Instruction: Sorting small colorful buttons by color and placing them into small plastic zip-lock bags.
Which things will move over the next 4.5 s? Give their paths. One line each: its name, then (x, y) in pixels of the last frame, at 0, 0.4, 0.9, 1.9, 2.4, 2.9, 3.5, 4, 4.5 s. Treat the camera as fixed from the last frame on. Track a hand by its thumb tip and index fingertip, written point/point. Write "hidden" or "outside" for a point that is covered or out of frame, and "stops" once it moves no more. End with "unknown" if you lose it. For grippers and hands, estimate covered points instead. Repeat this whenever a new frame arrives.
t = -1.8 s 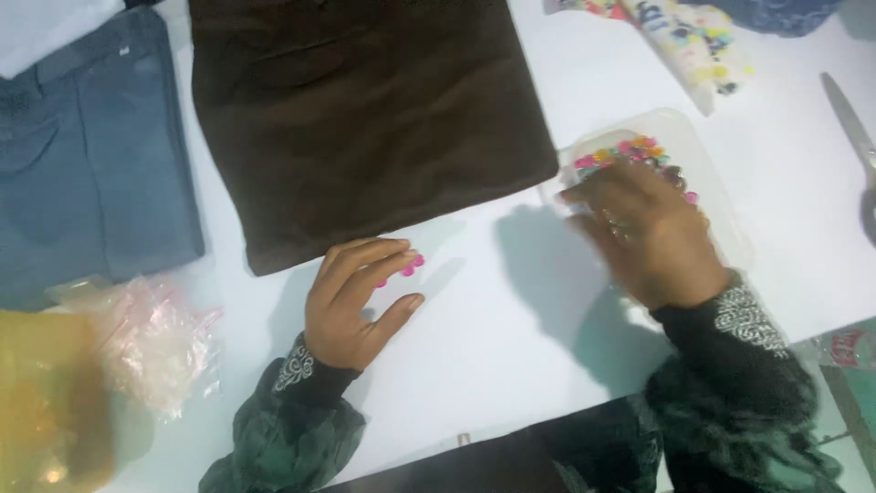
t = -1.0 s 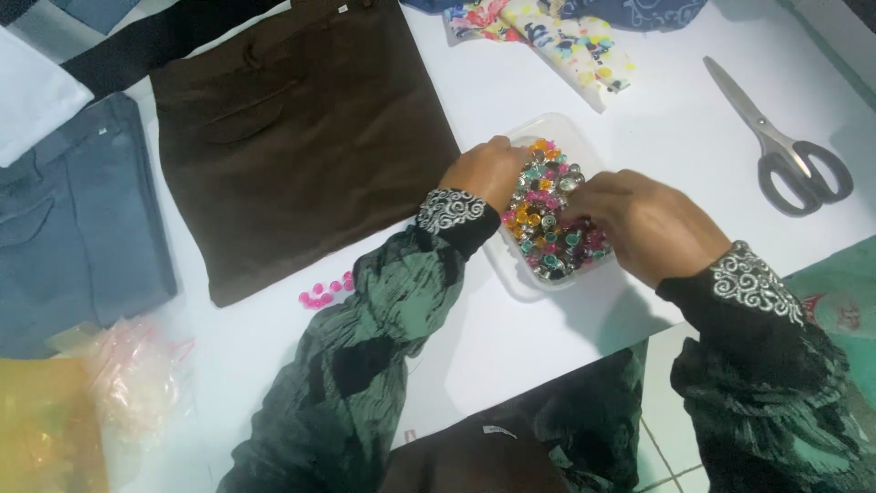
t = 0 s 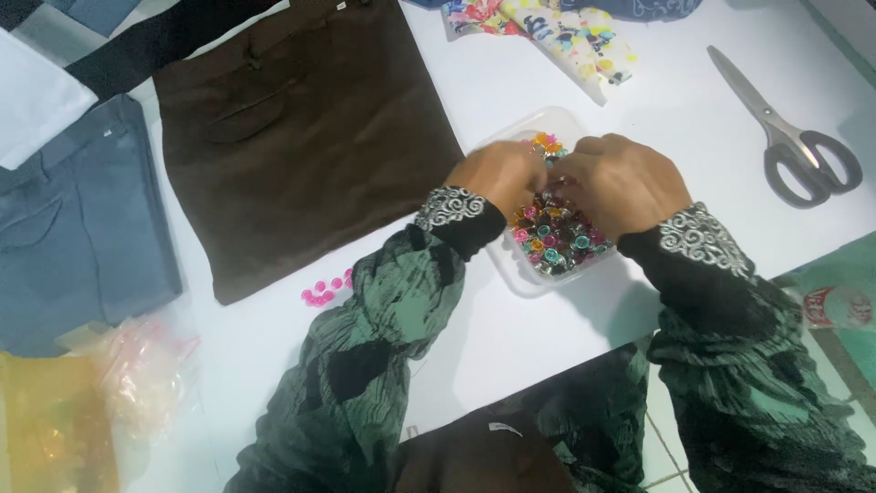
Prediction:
few pink buttons: hidden hidden (576, 168) (556, 171) hidden hidden hidden (497, 165) (594, 178)
left hand: (552, 195)/(529, 179) (549, 197)/(534, 180) (522, 181)/(536, 166) (515, 178)/(526, 153) (522, 193)/(524, 185) (517, 180)/(539, 164) (505, 184)/(517, 156) (462, 199)/(462, 175) (557, 228)/(551, 229)
right hand: (559, 191)/(559, 178) (554, 190)/(555, 180) (564, 179)/(553, 168) (547, 177)/(537, 165) (548, 189)/(540, 183) (544, 183)/(537, 176) (530, 186)/(524, 178) (509, 163)/(491, 162) (602, 176)/(589, 173)

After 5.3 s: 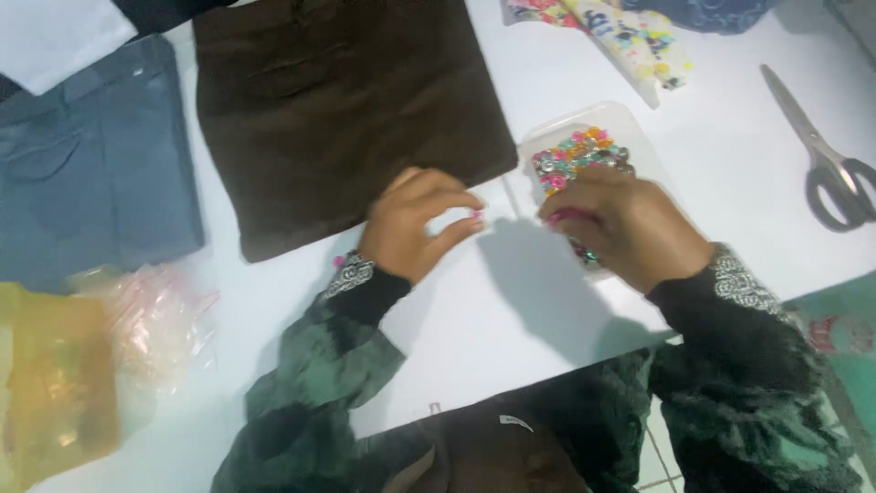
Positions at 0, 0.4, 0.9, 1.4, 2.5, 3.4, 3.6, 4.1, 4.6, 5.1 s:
bunch of pink buttons: (341, 262) (359, 256) (374, 254) (374, 254) (373, 256) (362, 260) (360, 262) (398, 259) (408, 255) (408, 255)
few pink buttons: (563, 216) (397, 245) hidden hidden hidden hidden hidden hidden hidden hidden
left hand: (483, 222)/(479, 210) (354, 260)/(351, 248) (354, 283)/(338, 226) (359, 284)/(341, 226) (367, 288)/(345, 224) (372, 293)/(333, 215) (364, 285)/(330, 217) (347, 272)/(343, 253) (342, 271)/(340, 264) (416, 255)/(415, 242)
right hand: (553, 219)/(548, 218) (395, 249)/(391, 242) (398, 247)/(382, 224) (401, 235)/(391, 221) (362, 258)/(359, 235) (341, 267)/(333, 238) (335, 265)/(326, 244) (369, 266)/(356, 252) (419, 221)/(394, 224) (462, 178)/(421, 179)

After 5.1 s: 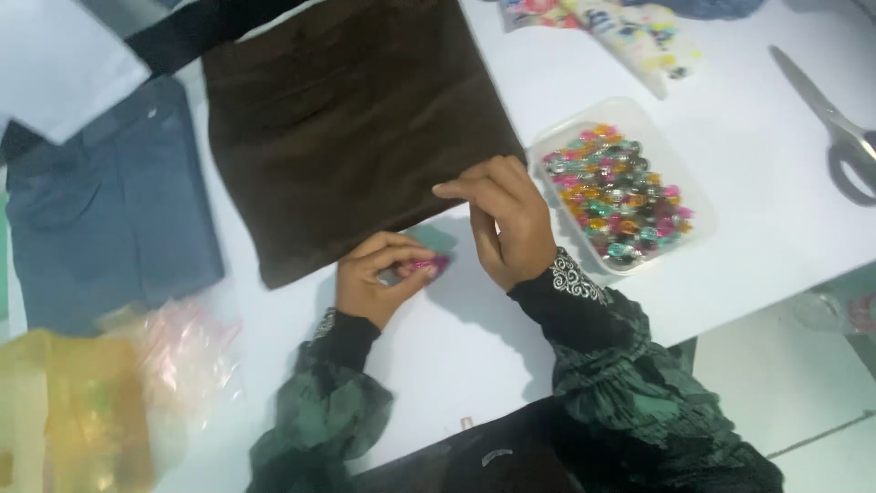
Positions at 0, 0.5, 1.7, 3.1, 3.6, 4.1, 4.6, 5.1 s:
small clear zip-lock bag: hidden hidden hidden (116, 391) (110, 378) (228, 328) (273, 296) (261, 312)
left hand: (434, 268)/(432, 255) (617, 200)/(633, 187) (160, 433)/(101, 427) (187, 421)/(98, 419) (182, 426)/(88, 427) (212, 344)/(228, 335) (275, 303)/(267, 308) (282, 300)/(263, 312)
right hand: (474, 187)/(434, 192) (679, 203)/(657, 190) (242, 405)/(228, 396) (111, 385)/(115, 380) (121, 360)/(111, 357) (248, 332)/(252, 322) (272, 299)/(252, 281) (273, 321)/(274, 316)

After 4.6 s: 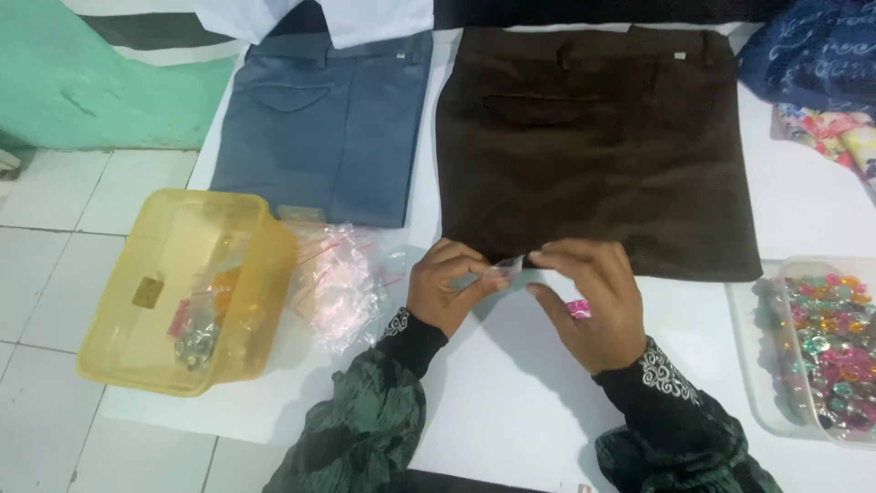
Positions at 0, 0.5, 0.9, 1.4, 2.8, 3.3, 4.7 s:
bunch of pink buttons: (580, 310) (580, 310) (580, 310) (580, 310) (576, 308) (553, 308) (542, 295)
small clear zip-lock bag: (504, 270) (488, 278) (496, 278) (499, 289) (542, 293) (540, 298) (530, 294)
left hand: (504, 277)/(492, 277) (502, 276)/(490, 279) (506, 290)/(495, 258) (519, 294)/(511, 261) (581, 318)/(562, 279) (573, 317)/(556, 291) (571, 309)/(552, 289)
right hand: (530, 277)/(534, 253) (501, 294)/(509, 291) (501, 297)/(503, 280) (502, 304)/(497, 307) (570, 308)/(558, 294) (545, 312)/(536, 297) (593, 302)/(581, 297)

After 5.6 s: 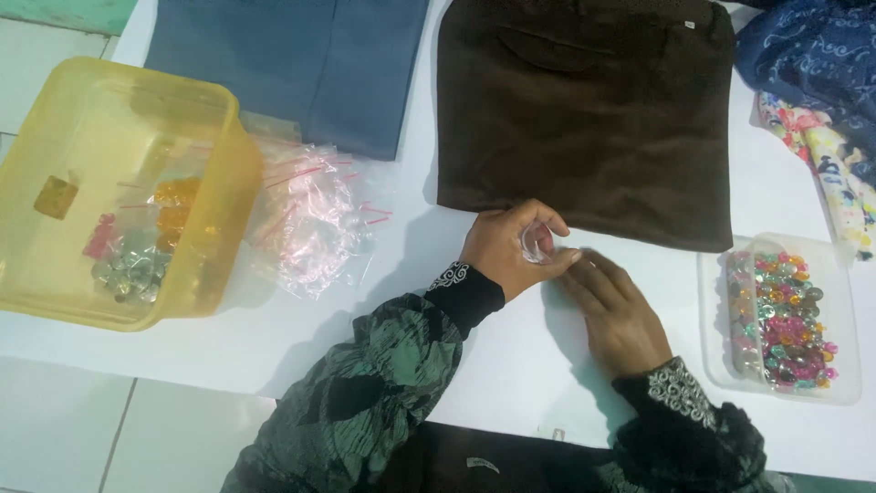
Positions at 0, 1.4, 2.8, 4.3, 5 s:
bunch of pink buttons: (543, 245) hidden (563, 253) (559, 258) (571, 256)
small clear zip-lock bag: (538, 244) (562, 242) (571, 242) (566, 238) (577, 233)
left hand: (576, 258)/(561, 239) (588, 263)/(585, 206) (579, 232)/(571, 225) (580, 220)/(576, 215) (575, 211)/(578, 220)
right hand: (574, 294)/(566, 279) (584, 238)/(590, 237) (581, 234)/(577, 236) (586, 228)/(579, 231) (606, 215)/(591, 221)

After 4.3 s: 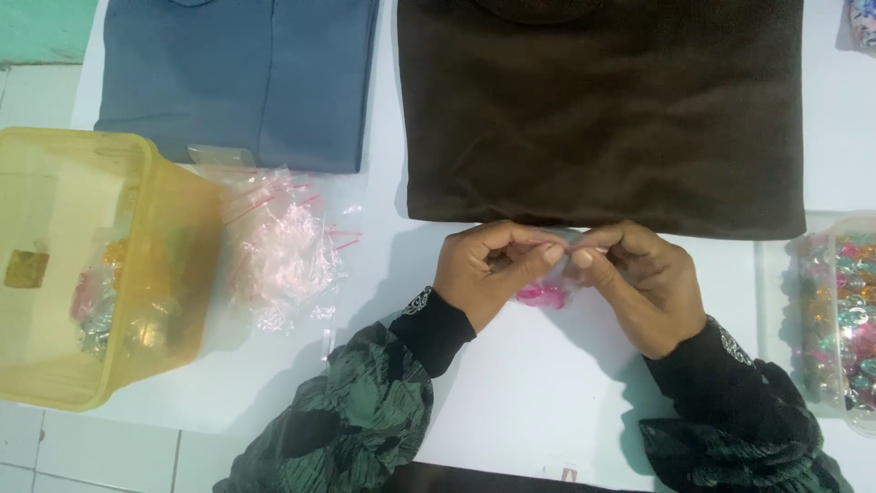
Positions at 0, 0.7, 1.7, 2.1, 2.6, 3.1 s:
bunch of pink buttons: (542, 294) (555, 294) (564, 280) (541, 299) (290, 378) (162, 240)
small clear zip-lock bag: (550, 268) (562, 264) (580, 243) (559, 261) (277, 342) (151, 232)
left hand: (562, 249)/(561, 238) (551, 243)/(562, 247) (572, 293)/(565, 254) (540, 281)/(549, 258) (223, 389)/(235, 342) (139, 229)/(78, 174)
right hand: (577, 253)/(570, 253) (600, 235)/(585, 242) (587, 254)/(589, 240) (586, 260)/(592, 254) (331, 307)/(340, 290) (99, 246)/(48, 202)

